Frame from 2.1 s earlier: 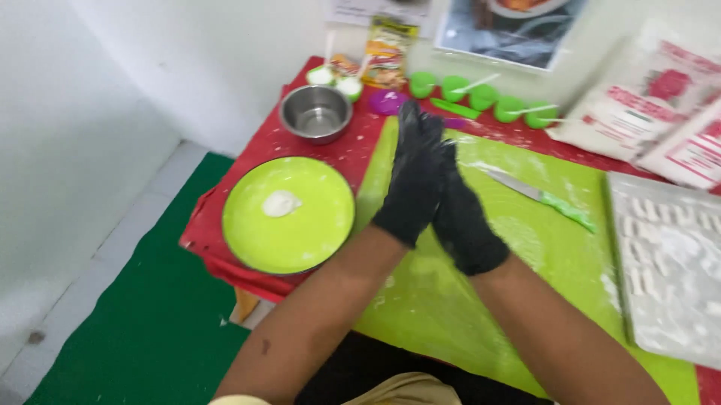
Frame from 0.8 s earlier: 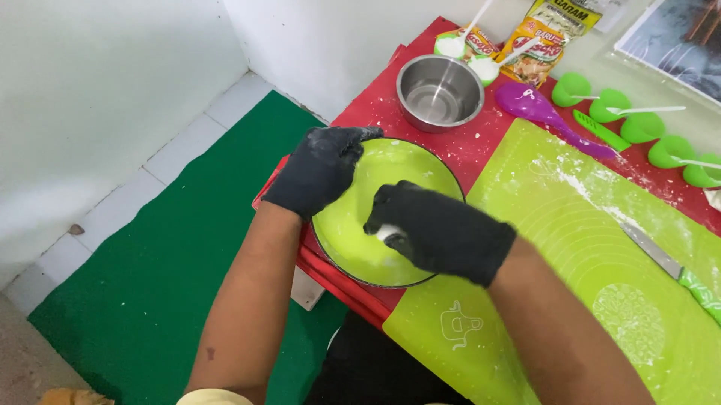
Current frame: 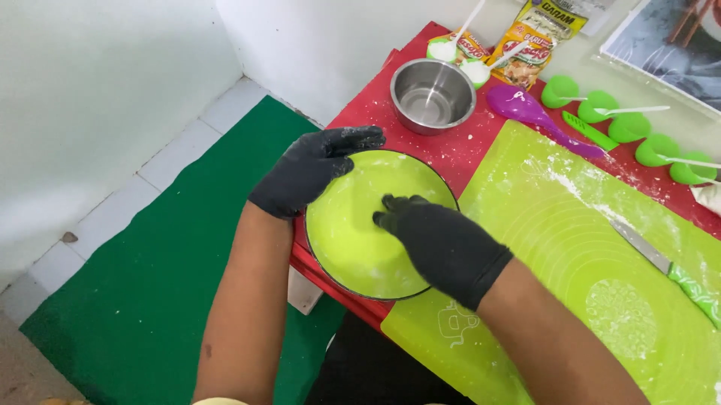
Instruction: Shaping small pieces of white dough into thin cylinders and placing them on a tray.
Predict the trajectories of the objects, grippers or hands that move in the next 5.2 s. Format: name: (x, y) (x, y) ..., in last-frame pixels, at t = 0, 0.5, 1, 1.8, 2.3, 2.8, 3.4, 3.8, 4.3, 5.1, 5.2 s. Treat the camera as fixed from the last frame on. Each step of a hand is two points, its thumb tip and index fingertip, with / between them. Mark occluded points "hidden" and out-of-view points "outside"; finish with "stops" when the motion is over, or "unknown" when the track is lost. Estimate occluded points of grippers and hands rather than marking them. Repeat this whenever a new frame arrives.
large white dough lump: (389, 217) (391, 207) (387, 200) (379, 188) (394, 193) (409, 199) (412, 181) (415, 168) (460, 142) (662, 312) (665, 309)
left hand: (366, 170)/(383, 135) (363, 171)/(390, 142) (361, 173)/(390, 144) (362, 174)/(389, 139) (352, 170)/(376, 130) (356, 164)/(377, 130) (365, 156)/(380, 134) (344, 127)/(362, 110) (390, 134)/(396, 72) (632, 243)/(665, 231) (579, 210)/(612, 195)
right hand: (402, 238)/(378, 213) (380, 225)/(367, 197) (412, 129)/(412, 188) (382, 181)/(366, 169) (383, 240)/(358, 228) (375, 206)/(367, 211) (432, 119)/(429, 183) (390, 175)/(387, 146) (464, 89)/(447, 123) outside/(703, 236) (652, 333)/(643, 262)

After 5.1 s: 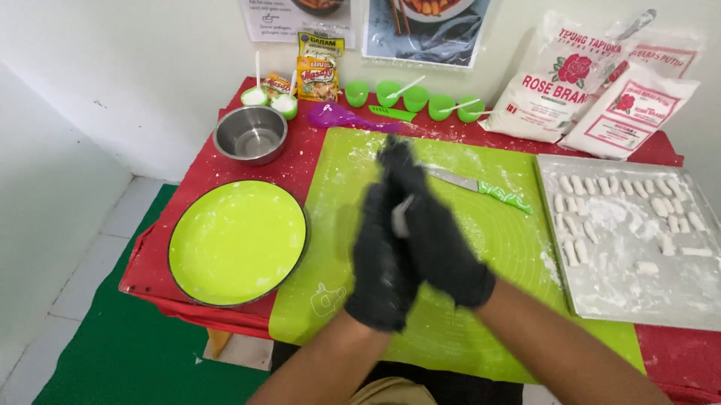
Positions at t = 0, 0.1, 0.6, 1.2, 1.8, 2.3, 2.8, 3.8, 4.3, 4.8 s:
large white dough lump: (401, 217) (400, 214) (395, 200) (270, 187) (209, 215) (205, 206) (197, 204) (198, 216) (203, 220) (204, 222)
left hand: (382, 180)/(403, 163) (344, 173)/(365, 153) (362, 180)/(382, 158) (261, 197)/(271, 160) (222, 215)/(217, 193) (212, 208)/(211, 189) (208, 202)/(201, 181) (217, 210)/(213, 197) (222, 219)/(219, 205) (216, 221)/(213, 207)
right hand: (408, 180)/(390, 157) (374, 234)/(354, 191) (380, 182)/(359, 131) (272, 205)/(265, 176) (219, 228)/(198, 203) (210, 236)/(199, 178) (222, 214)/(208, 174) (221, 222)/(203, 199) (234, 219)/(208, 210) (230, 207)/(222, 197)

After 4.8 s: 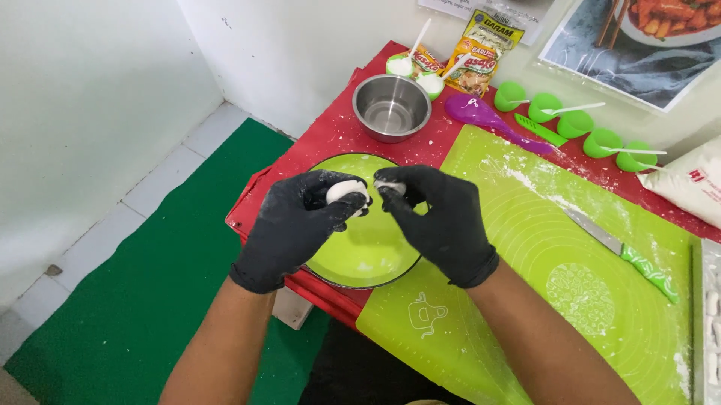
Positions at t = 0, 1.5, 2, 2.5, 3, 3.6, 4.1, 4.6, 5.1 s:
large white dough lump: (347, 195) (344, 219) stops
small white dough piece: (390, 188) (486, 214) (573, 242) (595, 239) hidden hidden (604, 243) (641, 236) (647, 239)
left hand: (361, 199)/(356, 180) (507, 166)/(510, 131) (538, 160)/(549, 139) (566, 184)/(607, 182) (575, 188)/(616, 182) (548, 170)/(592, 165) (606, 197)/(630, 182) (637, 223)/(619, 212) (632, 222)/(621, 213)
right hand: (382, 189)/(380, 177) (502, 213)/(477, 130) (594, 258)/(590, 220) (610, 231)/(596, 224) (614, 234)/(590, 232) (570, 259)/(568, 230) (584, 246)/(606, 224) (632, 247)/(670, 216) (645, 243)/(674, 227)

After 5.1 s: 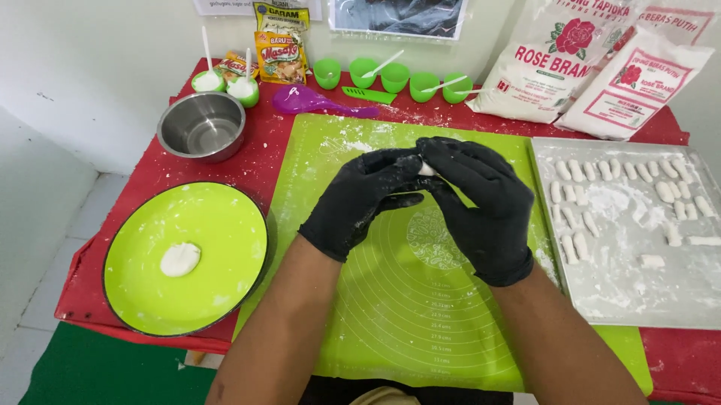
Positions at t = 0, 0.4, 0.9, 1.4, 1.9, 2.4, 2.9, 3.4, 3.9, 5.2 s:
small white dough piece: (428, 169) (428, 179) (422, 177) (426, 170) (427, 181) (436, 175) (420, 183) (406, 191) (391, 198) hidden
left hand: (416, 157)/(416, 151) (419, 162)/(421, 157) (421, 174)/(421, 157) (414, 168)/(413, 153) (419, 179)/(412, 159) (427, 181)/(426, 168) (430, 184)/(452, 171) (382, 159)/(423, 142) (298, 148)/(314, 115) (324, 146)/(355, 116)
right hand: (421, 174)/(422, 152) (416, 180)/(424, 159) (406, 195)/(416, 159) (423, 179)/(424, 159) (413, 187)/(408, 159) (414, 184)/(429, 157) (475, 150)/(460, 119) (404, 201)/(390, 171) (364, 223)/(372, 180) (357, 229)/(341, 185)

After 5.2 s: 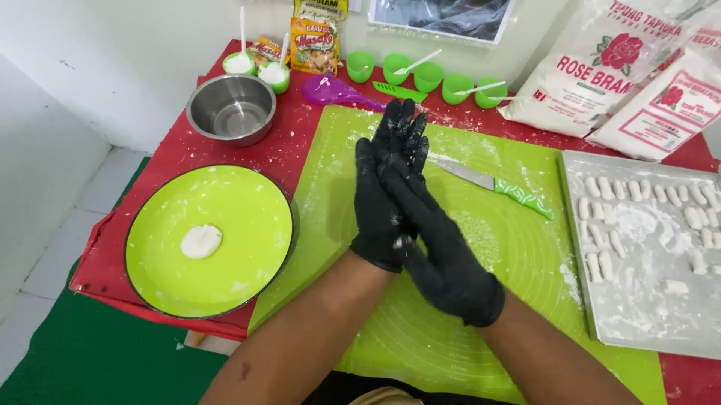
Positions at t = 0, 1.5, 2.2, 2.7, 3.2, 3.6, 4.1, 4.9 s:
small white dough piece: hidden (423, 197) (425, 188) (426, 182) (437, 195) (447, 206) (437, 228) (437, 228)
left hand: (359, 137)/(394, 110) (404, 137)/(438, 125) (339, 135)/(375, 102) (389, 143)/(422, 123) (379, 141)/(411, 112) (340, 129)/(359, 95) (346, 124)/(360, 94) (354, 125)/(360, 94)
right hand: (395, 223)/(382, 177) (395, 228)/(384, 168) (396, 232)/(380, 197) (438, 171)/(430, 166) (410, 217)/(392, 165) (430, 221)/(431, 191) (435, 234)/(428, 201) (446, 214)/(431, 192)

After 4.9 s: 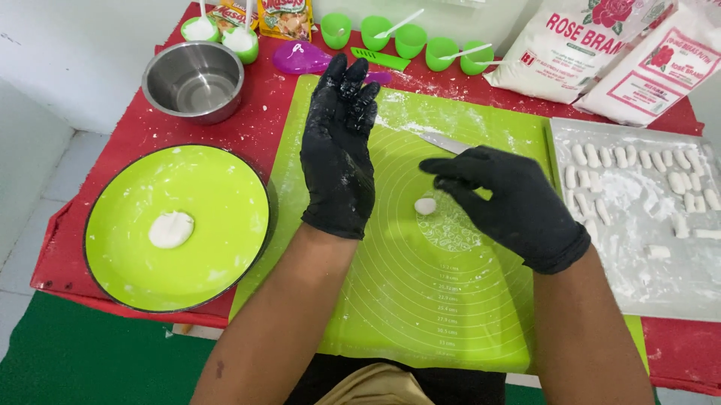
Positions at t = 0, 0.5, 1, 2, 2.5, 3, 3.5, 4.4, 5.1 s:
small white dough piece: (425, 206) (425, 194) (433, 217) (410, 199) (398, 189) (434, 228) hidden hidden hidden
left hand: (331, 100)/(337, 64) (390, 79)/(404, 34) (399, 265)/(386, 205) (401, 258)/(370, 196) (400, 263)/(369, 195) (401, 263)/(371, 196) (401, 262)/(370, 197) (400, 264)/(371, 197) (403, 261)/(359, 191)
right hand: (434, 193)/(417, 170) (429, 201)/(408, 189) (449, 228)/(434, 202) (394, 246)/(387, 183) (363, 109)/(339, 68) (452, 305)/(432, 240) (385, 232)/(379, 170) (418, 282)/(409, 212) (388, 242)/(382, 177)

